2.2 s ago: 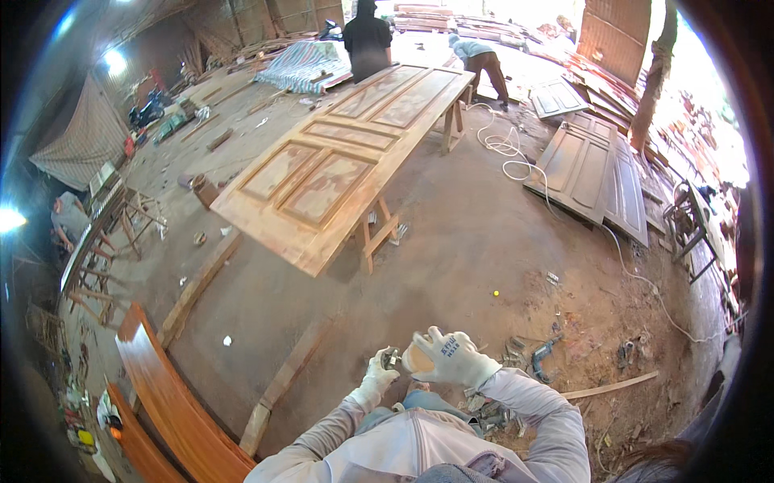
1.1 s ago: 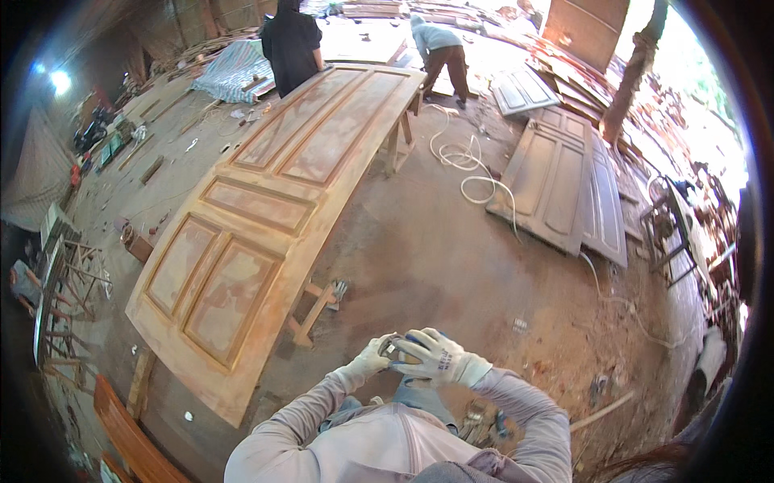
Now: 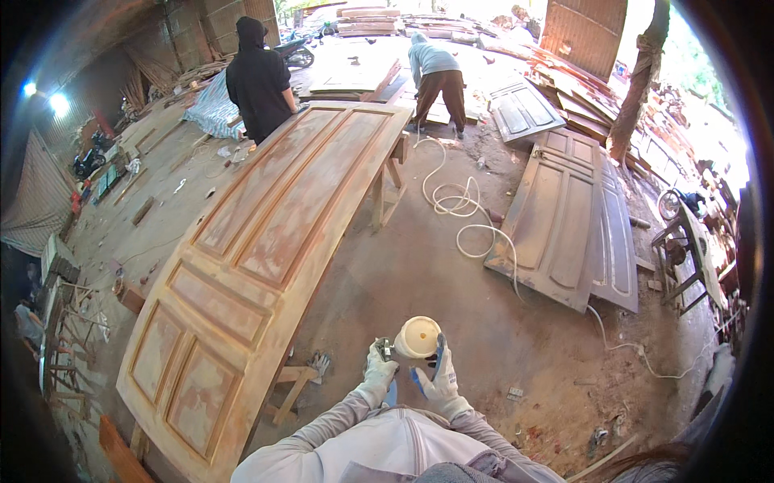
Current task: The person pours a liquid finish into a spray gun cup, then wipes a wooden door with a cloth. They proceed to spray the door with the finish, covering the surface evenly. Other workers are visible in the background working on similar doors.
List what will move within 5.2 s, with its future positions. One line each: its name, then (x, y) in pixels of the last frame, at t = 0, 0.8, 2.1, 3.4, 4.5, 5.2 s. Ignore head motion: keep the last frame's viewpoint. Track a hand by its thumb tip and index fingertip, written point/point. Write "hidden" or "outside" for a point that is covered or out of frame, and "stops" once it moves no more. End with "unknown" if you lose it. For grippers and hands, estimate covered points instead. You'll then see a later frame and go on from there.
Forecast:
metal spray gun with cream cup: (408, 343) (405, 273) (412, 236) (399, 140) (388, 116) (406, 113)
left hand: (392, 364)/(381, 342) (407, 288)/(387, 282) (434, 261)/(438, 257) (421, 141)/(415, 137) (406, 125)/(402, 122) (425, 125)/(422, 122)
right hand: (413, 370)/(439, 336) (399, 319)/(399, 322) (434, 267)/(434, 272) (492, 184)/(491, 186) (475, 170)/(478, 178) (480, 198)/(480, 206)

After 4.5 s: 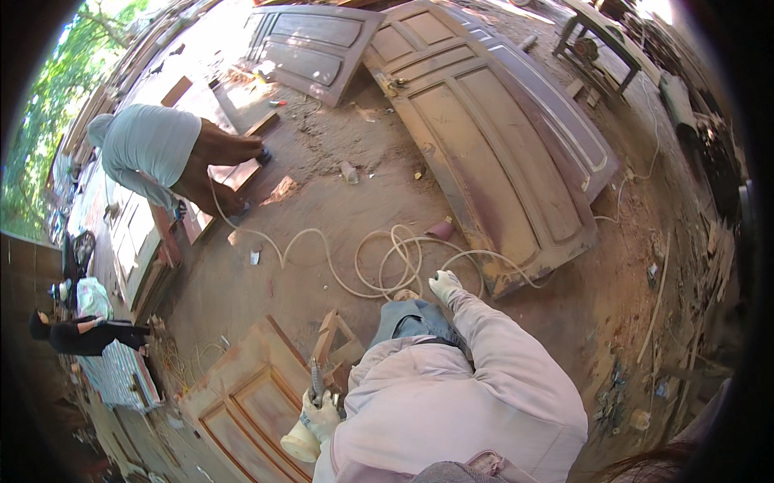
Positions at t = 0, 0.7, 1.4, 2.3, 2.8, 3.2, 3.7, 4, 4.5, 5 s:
metal spray gun with cream cup: (310, 427) (311, 397) (330, 419) (339, 423) (334, 426) (339, 427) (356, 435) (363, 437) stops
left hand: (326, 392)/(312, 388) (342, 366)/(327, 358) (354, 386)/(340, 379) (357, 388)/(343, 382) (356, 390)/(338, 386) (356, 391)/(341, 387) (369, 396)/(354, 394) (373, 400)/(357, 400) (374, 404)/(358, 403) (369, 406)/(352, 405)
right hand: (429, 281)/(436, 277) (470, 307)/(475, 308) (455, 297)/(461, 297) (447, 293)/(453, 293) (442, 293)/(449, 293) (444, 292)/(450, 291) (442, 285)/(449, 284) (437, 281)/(442, 279) stops

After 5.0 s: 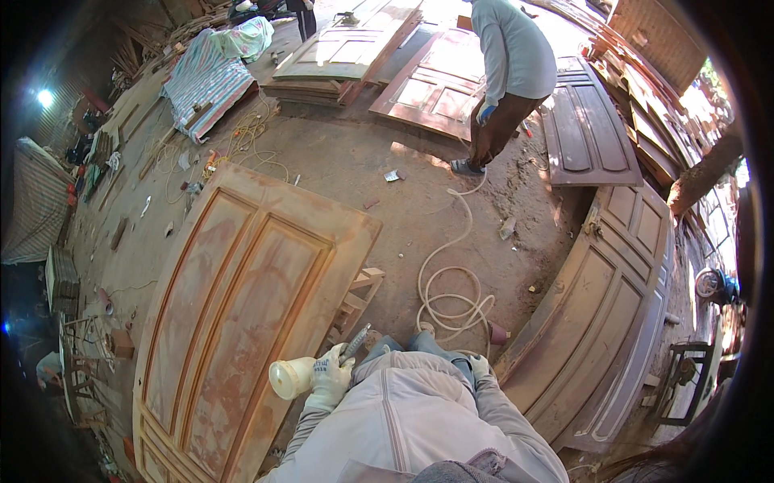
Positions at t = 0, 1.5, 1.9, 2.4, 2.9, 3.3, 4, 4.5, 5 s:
metal spray gun with cream cup: (310, 373) (296, 367) (291, 368) (277, 369) (273, 349) (304, 313) (338, 267) (340, 283) (344, 261)
green air blow gun: hidden (414, 73) (414, 73) (414, 73) (414, 73) (414, 73) (445, 63) (448, 141) (426, 147)
long white air hose: (453, 302) (453, 302) (453, 302) (453, 302) (453, 302) (453, 302) (471, 244) (473, 251) (478, 243)
left hand: (354, 361)/(344, 345) (337, 351)/(328, 337) (330, 349)/(319, 336) (313, 349)/(304, 338) (313, 339)/(305, 327) (345, 296)/(336, 288) (376, 247)/(363, 241) (374, 259)/(358, 254) (384, 246)/(370, 239)
right hand: (467, 354)/(468, 358) (462, 338)/(463, 341) (459, 335)/(461, 338) (448, 330)/(450, 334) (454, 339)/(460, 342) (463, 270)/(465, 276) (443, 132)/(436, 123) (439, 189)/(437, 190) (430, 210)/(433, 207)

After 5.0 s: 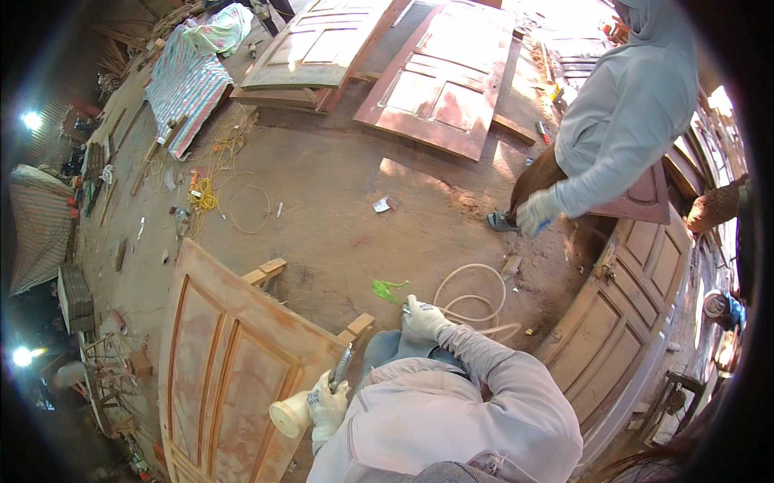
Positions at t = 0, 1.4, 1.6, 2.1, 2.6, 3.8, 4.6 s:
metal spray gun with cream cup: (306, 406) (332, 357) (333, 358) (330, 367) (332, 354) (326, 373) (310, 383)
green air blow gun: (388, 291) (390, 355) (389, 356) (384, 362) (388, 357) (365, 368) (323, 351)
long white air hose: (473, 298) (482, 325) (482, 325) (484, 325) (482, 326) (482, 323) (480, 331)
left hand: (345, 385)/(332, 374) (388, 376)/(390, 356) (387, 376)/(392, 354) (385, 374)/(384, 360) (382, 374)/(386, 361) (375, 390)/(372, 375) (355, 379)/(349, 364)
right hand: (406, 315)/(411, 305) (423, 373)/(423, 362) (423, 374)/(424, 363) (422, 377)/(420, 367) (425, 379)/(423, 369) (410, 389)/(408, 374) (403, 401)/(399, 385)

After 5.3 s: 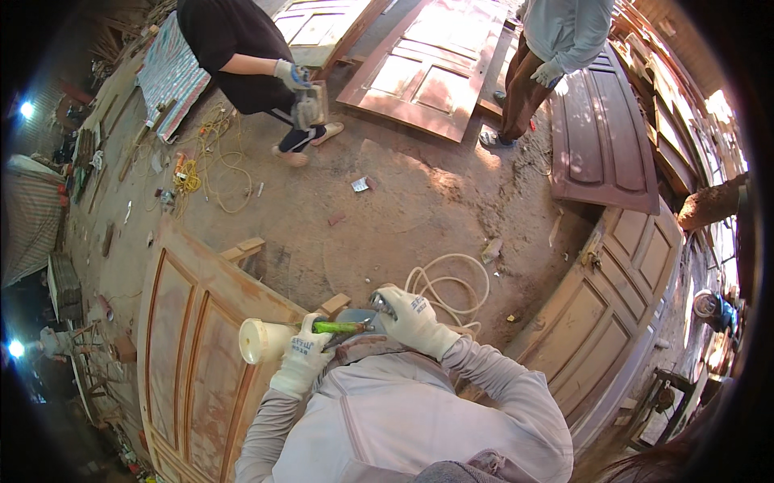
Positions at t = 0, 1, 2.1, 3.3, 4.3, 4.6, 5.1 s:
metal spray gun with cream cup: (283, 341) (287, 358) (290, 372) (255, 451) outside (259, 475) (219, 400)
green air blow gun: (337, 326) (354, 316) (381, 262) stops
long white air hose: (449, 287) (435, 292) (428, 295) (376, 355) outside (352, 469) (395, 353)
left hand: (334, 349)/(335, 333) (337, 361)/(336, 340) (344, 360)/(316, 329) (293, 425)/(277, 415) outside (276, 452)/(264, 447) (236, 371)/(227, 365)
right hand: (381, 313)/(377, 299) (357, 330)/(363, 314) (335, 333)/(340, 326) (315, 394)/(291, 381) (307, 455)/(290, 445) (349, 411)/(341, 397) (422, 385)/(422, 373)

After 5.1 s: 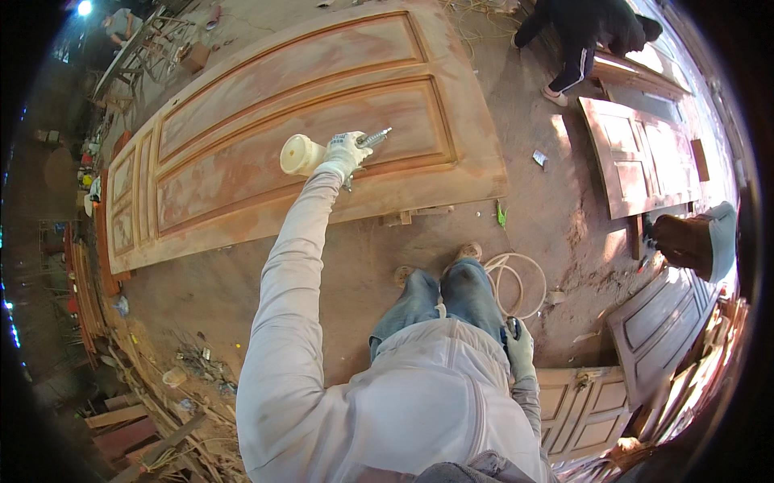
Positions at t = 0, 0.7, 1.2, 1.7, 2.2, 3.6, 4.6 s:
metal spray gun with cream cup: (319, 155) (352, 141) (348, 145) (344, 150) stops
green air blow gun: (501, 215) (501, 215) (501, 215) (516, 219) (511, 181) (348, 403) (474, 19)
long white air hose: (513, 286) (531, 273) (510, 292) (541, 258) (526, 262) (411, 344) (530, 193)
left hand: (370, 152)/(363, 139) (347, 147)/(337, 130) (307, 105)/(295, 95) (447, 174)/(441, 151) (526, 194)/(516, 176) (341, 420)/(337, 401) (437, 224)/(423, 204)
right hand: (505, 328)/(510, 319) (510, 260)/(509, 263) (496, 246)/(495, 246) (508, 258)/(509, 252) (544, 264)/(537, 238) (393, 426)/(382, 394) (475, 28)/(485, 29)

